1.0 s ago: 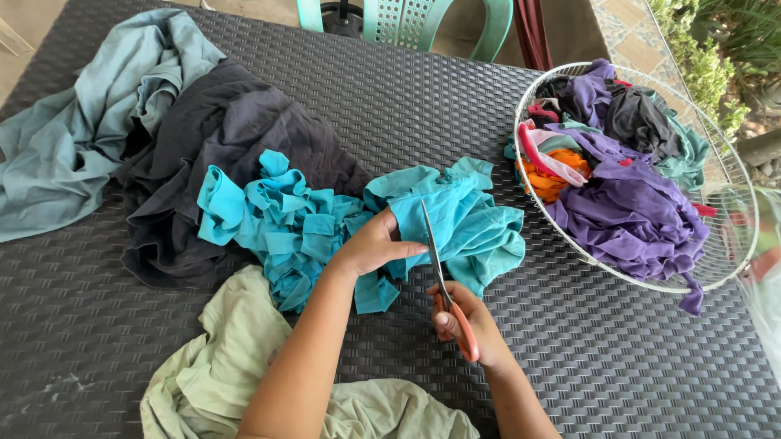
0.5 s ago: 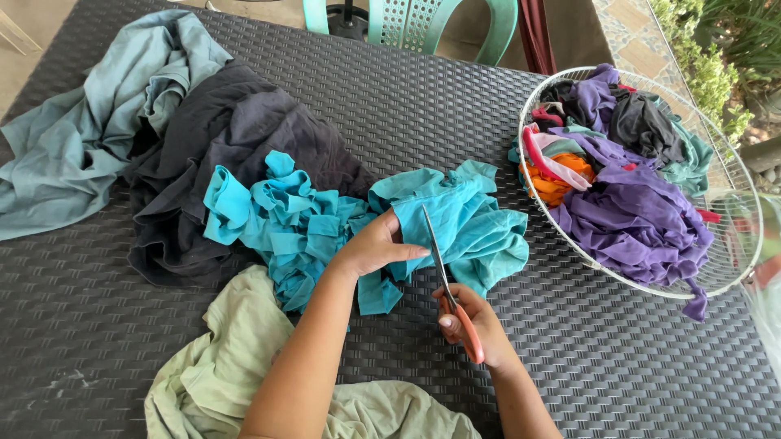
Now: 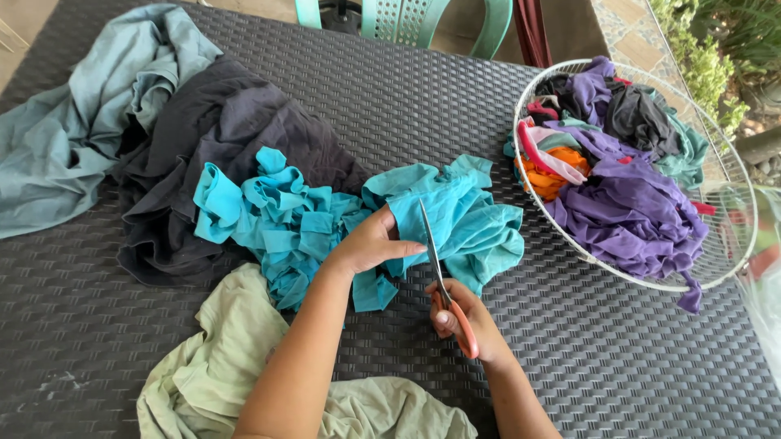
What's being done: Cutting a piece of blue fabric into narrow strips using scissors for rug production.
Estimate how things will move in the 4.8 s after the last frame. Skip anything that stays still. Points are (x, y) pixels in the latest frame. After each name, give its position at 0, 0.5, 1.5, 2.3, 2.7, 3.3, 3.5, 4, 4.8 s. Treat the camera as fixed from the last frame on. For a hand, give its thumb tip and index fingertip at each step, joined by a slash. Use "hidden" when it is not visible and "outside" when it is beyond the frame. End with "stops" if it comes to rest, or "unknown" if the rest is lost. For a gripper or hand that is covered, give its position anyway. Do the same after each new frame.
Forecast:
orange-handled scissors: (443, 289) (442, 286) (436, 277) (435, 263) (435, 262) (436, 260) (434, 260) (434, 263) (434, 268)
left hand: (420, 250)/(424, 203) (420, 249)/(421, 200) (411, 229)/(407, 183) (415, 235)/(407, 173) (418, 240)/(410, 179) (419, 252)/(423, 194) (416, 250)/(423, 201) (413, 218)/(413, 229) (406, 221)/(405, 236)
right hand: (440, 316)/(428, 292) (435, 310)/(428, 292) (433, 305)/(423, 287) (439, 289)/(420, 278) (436, 289)/(419, 276) (439, 285)/(422, 273) (436, 284)/(421, 272) (430, 288)/(418, 274) (428, 293)/(420, 279)

